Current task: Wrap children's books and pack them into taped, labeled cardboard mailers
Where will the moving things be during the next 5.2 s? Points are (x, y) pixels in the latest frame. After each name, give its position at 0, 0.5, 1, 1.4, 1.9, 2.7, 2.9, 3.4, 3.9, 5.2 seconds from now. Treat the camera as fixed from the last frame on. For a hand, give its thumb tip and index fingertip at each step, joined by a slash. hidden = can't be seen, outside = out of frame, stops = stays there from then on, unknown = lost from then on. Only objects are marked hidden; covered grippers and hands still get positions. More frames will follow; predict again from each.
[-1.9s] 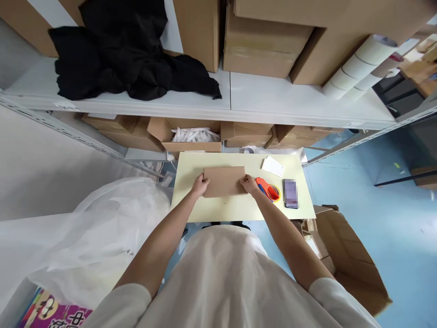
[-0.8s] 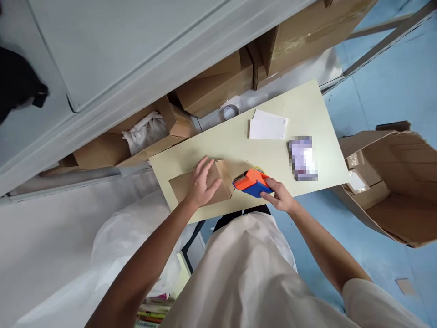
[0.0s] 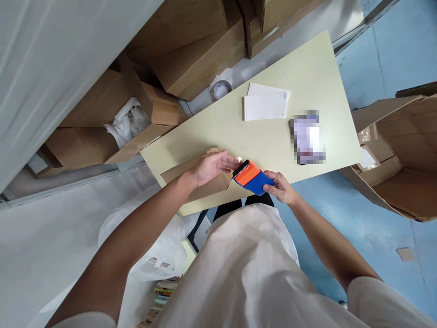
small brown cardboard mailer box: (196, 178) (196, 178) (196, 178) (200, 175) (198, 178) (203, 168) (202, 171) (201, 170) (200, 170) (194, 163)
blue and orange tape dispenser: (253, 178) (245, 186) (262, 185) (255, 202) (246, 204) (237, 164) (233, 159) (236, 165) (250, 197) (229, 163)
left hand: (233, 153)/(241, 164) (235, 162)/(233, 160) (239, 159)/(233, 153) (218, 158)/(218, 146) (218, 161)/(217, 138) (208, 160)/(207, 136) (217, 168)/(219, 143) (218, 168)/(217, 144) (209, 161)/(203, 139) (190, 153)/(173, 141)
right hand: (262, 187)/(257, 184) (253, 193)/(254, 189) (267, 177)/(256, 186) (255, 192)/(249, 200) (247, 194)/(242, 203) (242, 148)/(234, 155) (240, 138)/(236, 143) (243, 172)/(240, 147) (258, 199)/(247, 177) (238, 172)/(238, 146)

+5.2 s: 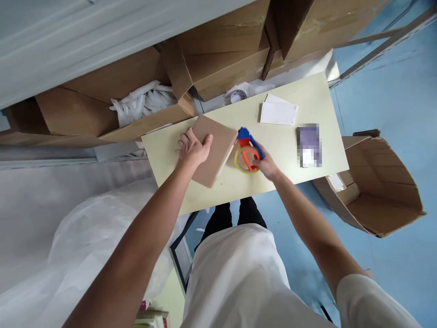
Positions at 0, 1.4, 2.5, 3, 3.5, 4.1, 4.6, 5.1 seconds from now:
small brown cardboard mailer box: (210, 151) (204, 147) (204, 158) (203, 160) (205, 168) (210, 166) (211, 166) (216, 172)
blue and orange tape dispenser: (249, 152) (247, 137) (258, 143) hidden hidden outside outside outside
left hand: (210, 139)/(193, 126) (208, 158)/(182, 136) (228, 170)/(223, 138) (229, 169)/(222, 137) (190, 175)/(171, 158) (198, 183)/(176, 170) (205, 195)/(188, 176) (189, 186)/(194, 181)
right hand: (252, 164)/(252, 143) (256, 147)/(246, 131) (243, 129)/(235, 127) unknown

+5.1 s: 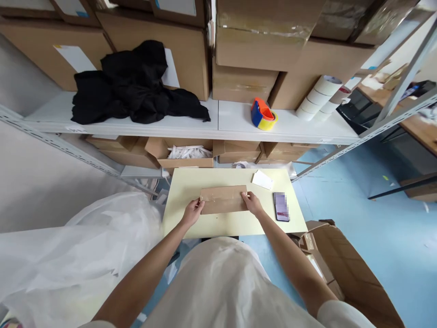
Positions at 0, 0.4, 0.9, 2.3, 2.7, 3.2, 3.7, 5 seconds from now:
white shipping label: (262, 180) (262, 180) (262, 180) (256, 177) (253, 175) (252, 181) (244, 175) (236, 195)
left hand: (204, 201)/(205, 202) (205, 197)/(206, 199) (211, 197)/(202, 189) (258, 173)/(257, 169) (258, 168)/(258, 163) (263, 173)/(261, 177) (255, 164)/(253, 166) (222, 213)/(222, 211)
right hand: (243, 194)/(243, 196) (240, 196)/(239, 197) (255, 193)/(255, 188) (262, 183)/(261, 177) (266, 176)/(261, 177) (266, 177)/(264, 179) (267, 180)/(264, 182) (225, 217)/(216, 208)

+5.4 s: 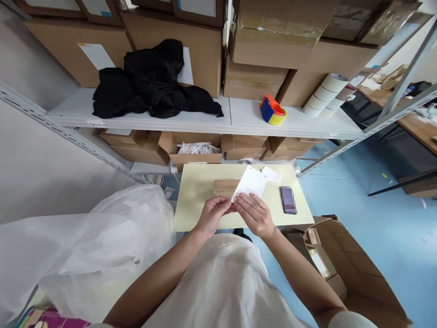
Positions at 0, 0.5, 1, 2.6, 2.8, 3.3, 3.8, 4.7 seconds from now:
white shipping label: (250, 185) (245, 186) (225, 192) (252, 193) (250, 187) (250, 188) (251, 202) (235, 189)
right hand: (242, 213)/(231, 207) (239, 213)/(228, 209) (229, 207)/(230, 203) (262, 195)/(262, 200) (259, 190)/(259, 195) (258, 194)/(254, 190) (264, 197)/(266, 204) (247, 188)/(248, 187)

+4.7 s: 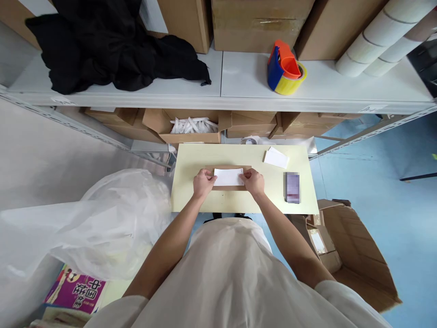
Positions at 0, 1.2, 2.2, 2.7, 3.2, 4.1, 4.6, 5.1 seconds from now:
small brown cardboard mailer box: (228, 179) (228, 179) (228, 179) (227, 180) (229, 177) (252, 167) outside (404, 264)
white shipping label: (228, 177) (226, 178) (226, 181) (226, 180) (229, 176) (253, 166) outside (407, 265)
left hand: (216, 177)/(211, 174) (222, 191)/(221, 172) (216, 183)/(217, 169) (212, 182)/(205, 173) (210, 180)/(208, 177) (228, 172)/(224, 165) (393, 226)/(382, 214) unknown
right hand: (242, 176)/(244, 176) (232, 188)/(238, 171) (229, 199)/(235, 183) (247, 193)/(256, 182) (251, 173)/(249, 170) (275, 172)/(271, 169) outside/(428, 278) (411, 290)/(419, 296)

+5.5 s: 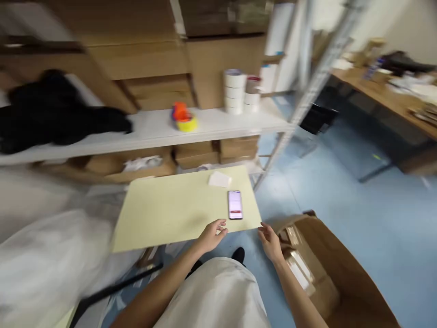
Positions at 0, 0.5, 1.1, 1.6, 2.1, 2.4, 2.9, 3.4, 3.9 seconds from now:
green and yellow children's book: hidden hidden hidden hidden outside outside outside (78, 303) (133, 238)
left hand: (227, 231)/(228, 222) (74, 306)/(83, 292) outside unknown
right hand: (260, 232)/(260, 224) (104, 263)/(114, 256) outside unknown

